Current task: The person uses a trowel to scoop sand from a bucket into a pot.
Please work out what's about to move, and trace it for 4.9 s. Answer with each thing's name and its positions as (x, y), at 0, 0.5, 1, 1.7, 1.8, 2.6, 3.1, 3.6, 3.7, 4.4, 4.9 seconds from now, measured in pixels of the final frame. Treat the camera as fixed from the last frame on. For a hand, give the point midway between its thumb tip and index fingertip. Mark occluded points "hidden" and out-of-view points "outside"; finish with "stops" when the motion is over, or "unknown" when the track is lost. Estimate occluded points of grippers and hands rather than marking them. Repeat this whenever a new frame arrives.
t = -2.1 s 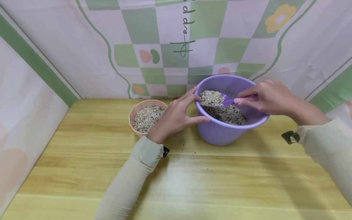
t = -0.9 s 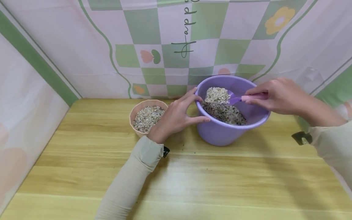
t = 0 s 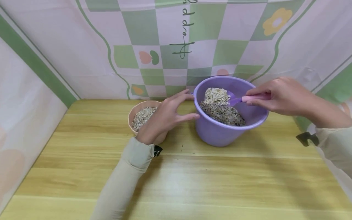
purple trowel with pink handle: (234, 100) (232, 98) (225, 99) (210, 105) (208, 104) (187, 105) (180, 108) (172, 108) (171, 108) (167, 109) (165, 109)
left hand: (204, 108) (180, 106) (160, 110) (151, 123) (150, 124) (144, 130) stops
right hand: (253, 101) (252, 100) (245, 101) (229, 106) (227, 106) (206, 107) (199, 108) (191, 109) (190, 108) (188, 108) (182, 110)

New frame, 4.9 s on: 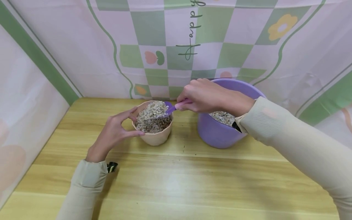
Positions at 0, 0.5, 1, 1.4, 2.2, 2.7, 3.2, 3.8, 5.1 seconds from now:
purple trowel with pink handle: (171, 109) (169, 108) (168, 109) (166, 108) (167, 106) (173, 104) (178, 102) (194, 94) (229, 90)
left hand: (148, 129) (147, 130) (147, 130) (148, 129) (148, 122) (149, 128) (149, 123) (148, 124) (170, 104)
right hand: (188, 110) (186, 110) (186, 108) (185, 105) (185, 104) (193, 102) (201, 98) (216, 95) (250, 92)

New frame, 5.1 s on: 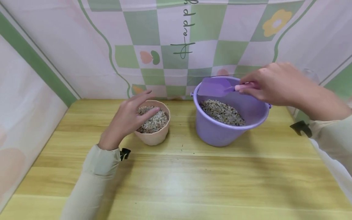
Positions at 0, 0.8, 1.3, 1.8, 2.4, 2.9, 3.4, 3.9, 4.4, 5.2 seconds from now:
purple trowel with pink handle: (224, 88) (227, 102) (231, 105) (235, 107) (239, 108) (242, 109) (242, 111) (238, 113) stops
left hand: (165, 104) (189, 100) (206, 105) (214, 112) stops
right hand: (245, 90) (246, 103) (249, 107) (253, 109) (257, 109) (261, 107) (259, 107) (254, 110) (254, 110) (251, 111)

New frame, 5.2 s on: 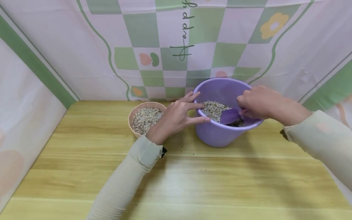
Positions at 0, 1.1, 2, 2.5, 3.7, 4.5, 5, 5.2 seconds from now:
purple trowel with pink handle: (235, 115) (230, 114) (227, 114) (227, 113) (224, 113) (223, 112) stops
right hand: (249, 112) (245, 116) (243, 116) (242, 116) (237, 114) (236, 113) stops

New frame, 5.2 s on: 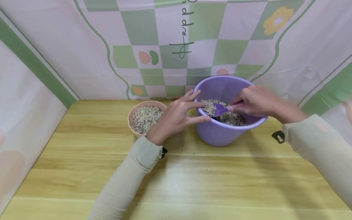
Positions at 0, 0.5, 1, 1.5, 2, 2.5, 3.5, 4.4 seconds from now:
purple trowel with pink handle: (223, 109) (223, 109) (223, 108) (224, 106) (226, 103) (230, 100) (235, 97) (234, 95)
left hand: (214, 113) (214, 113) (214, 112) (214, 112) (214, 113) (214, 114) (214, 114) (199, 109)
right hand: (236, 110) (236, 110) (238, 109) (239, 107) (242, 105) (248, 102) (254, 99) (253, 99)

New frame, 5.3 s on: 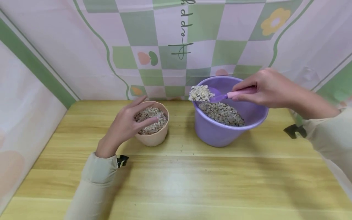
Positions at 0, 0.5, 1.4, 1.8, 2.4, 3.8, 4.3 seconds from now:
purple trowel with pink handle: (219, 97) (209, 98) (188, 101) (181, 103) (174, 104) (167, 108) (163, 109)
left hand: (164, 113) (153, 123) (147, 126) (146, 128) (146, 128) (145, 132) (145, 132)
right hand: (239, 98) (229, 99) (207, 101) (199, 102) (190, 104) (184, 108) (182, 104)

